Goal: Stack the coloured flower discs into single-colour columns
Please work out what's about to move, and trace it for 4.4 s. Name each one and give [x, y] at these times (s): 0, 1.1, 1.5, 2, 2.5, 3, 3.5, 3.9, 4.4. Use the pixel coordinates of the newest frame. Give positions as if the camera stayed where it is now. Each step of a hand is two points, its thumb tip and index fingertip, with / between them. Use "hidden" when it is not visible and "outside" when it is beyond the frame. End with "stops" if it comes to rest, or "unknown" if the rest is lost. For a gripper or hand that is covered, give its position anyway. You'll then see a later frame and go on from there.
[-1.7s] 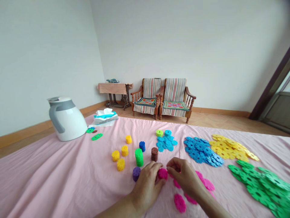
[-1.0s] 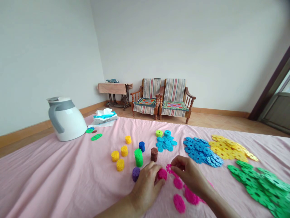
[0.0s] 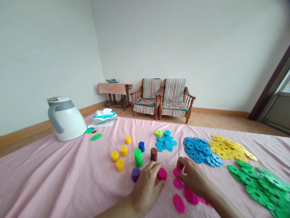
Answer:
magenta flower disc: [177, 173] [162, 174] [162, 174] [162, 174] [162, 174] [162, 174] [162, 174] hidden hidden
magenta flower disc: [178, 183] [178, 183] [178, 183] [178, 183] [178, 183] [178, 183] [178, 183] [168, 174] [161, 172]
left hand: [161, 182]/[166, 166] [149, 185]/[164, 170] [151, 184]/[163, 177] [152, 182]/[162, 175] [162, 182]/[166, 173] [163, 181]/[167, 178] [162, 181]/[165, 174] [163, 179]/[164, 174] [161, 180]/[163, 179]
right hand: [181, 172]/[179, 171] [173, 172]/[165, 165] [172, 173]/[165, 166] [173, 176]/[164, 167] [173, 172]/[167, 167] [179, 168]/[174, 165] [185, 188]/[177, 181] [173, 172]/[173, 173] [166, 170]/[166, 173]

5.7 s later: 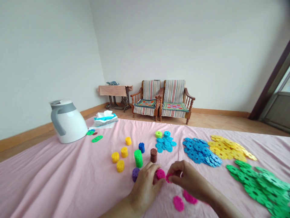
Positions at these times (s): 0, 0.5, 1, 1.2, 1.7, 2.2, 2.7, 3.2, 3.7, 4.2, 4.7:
magenta flower disc: [169, 178] [161, 172] [160, 173] [160, 173] hidden hidden hidden hidden hidden hidden hidden
magenta flower disc: [179, 203] [179, 203] [179, 203] [178, 202] [163, 172] [161, 172] stops
left hand: [162, 180]/[164, 175] [162, 179]/[163, 173] [161, 180]/[164, 174] [162, 179]/[164, 174] [162, 180]/[164, 178] [161, 179]/[164, 171] [157, 178]/[163, 170] [157, 180]/[163, 167] [158, 180]/[164, 167] [162, 180]/[166, 170] [163, 180]/[166, 169]
right hand: [172, 180]/[168, 183] [166, 171]/[163, 173] [176, 184]/[172, 185] [184, 210]/[176, 198] [167, 170]/[167, 171] [167, 169]/[165, 171] [173, 175]/[164, 173] [172, 177]/[163, 172] [171, 177]/[163, 172] [182, 162]/[176, 160] [196, 173]/[192, 170]

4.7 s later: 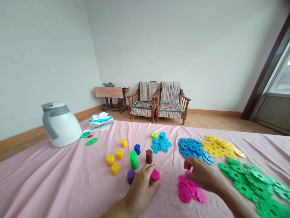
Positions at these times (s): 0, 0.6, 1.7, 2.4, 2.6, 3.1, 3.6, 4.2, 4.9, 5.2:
magenta flower disc: [189, 173] [190, 171] [155, 173] [155, 173] [155, 173] hidden hidden hidden hidden hidden
magenta flower disc: [183, 179] [183, 179] hidden [182, 177] [182, 177] [155, 171] [155, 173] [155, 173] hidden hidden
magenta flower disc: hidden hidden hidden hidden hidden hidden hidden [184, 186] [155, 170] [155, 172]
left hand: [158, 181]/[161, 170] [157, 180]/[160, 168] [153, 180]/[155, 157] [156, 179]/[160, 172] [156, 180]/[160, 174] [156, 180]/[159, 165] [156, 180]/[160, 173] [156, 180]/[160, 173] [156, 180]/[159, 164] [154, 181]/[158, 162]
right hand: [190, 173]/[186, 170] [193, 173]/[189, 170] [159, 171]/[158, 173] [187, 178]/[184, 176] [185, 176]/[183, 176] [160, 170]/[161, 172] [172, 170]/[171, 173] [188, 190]/[182, 188] [159, 170]/[160, 171] [167, 170]/[164, 172]

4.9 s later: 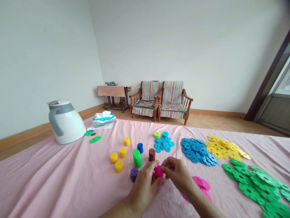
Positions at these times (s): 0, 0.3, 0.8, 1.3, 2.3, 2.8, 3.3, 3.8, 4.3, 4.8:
magenta flower disc: hidden hidden hidden hidden hidden hidden hidden [187, 185] [173, 171] [174, 171]
left hand: [159, 179]/[162, 163] [157, 180]/[161, 161] [153, 183]/[160, 158] [154, 181]/[159, 158] [159, 179]/[161, 175] [159, 177]/[160, 178] [164, 185]/[168, 187] [178, 217]/[170, 215] outside/[169, 216] [175, 217]/[164, 216]
right hand: [162, 168]/[163, 170] [170, 169]/[167, 171] [171, 179]/[165, 182] [171, 179]/[164, 181] [170, 176]/[166, 182] [170, 176]/[165, 182] [189, 178]/[184, 177] [191, 190]/[186, 188] [175, 170]/[172, 166] [176, 173]/[175, 172]

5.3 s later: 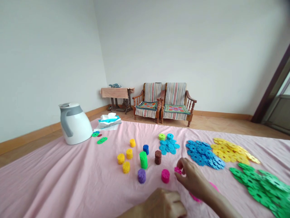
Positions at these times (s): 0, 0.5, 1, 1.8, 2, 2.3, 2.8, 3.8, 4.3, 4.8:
magenta flower disc: [179, 170] [165, 170] [165, 173] [165, 173] [165, 173] hidden hidden hidden hidden hidden
magenta flower disc: hidden hidden hidden [190, 186] [181, 176] [168, 171] [166, 172] stops
bunch of magenta flower discs: [202, 193] [202, 193] [202, 193] [202, 193] [202, 193] [202, 193] [202, 193] [186, 176] [177, 172] [177, 172]
right hand: [179, 173]/[179, 172] [167, 172]/[163, 169] [170, 173]/[165, 165] [196, 191]/[187, 186] [185, 181]/[181, 177] [171, 174]/[170, 171] [167, 177]/[167, 173] [195, 185]/[187, 176] [183, 163]/[179, 161] [185, 170]/[182, 169]

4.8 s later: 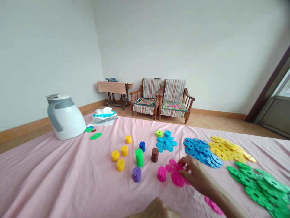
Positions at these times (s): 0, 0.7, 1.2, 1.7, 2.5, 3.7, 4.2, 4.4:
magenta flower disc: [180, 167] [180, 165] [169, 164] [163, 168] stops
right hand: [182, 169]/[179, 167] [180, 167]/[181, 165] [170, 168]/[169, 164] [165, 175]/[165, 169] [164, 175]/[164, 170] [180, 168]/[179, 167] [181, 172]/[179, 168] [180, 168]/[179, 165]

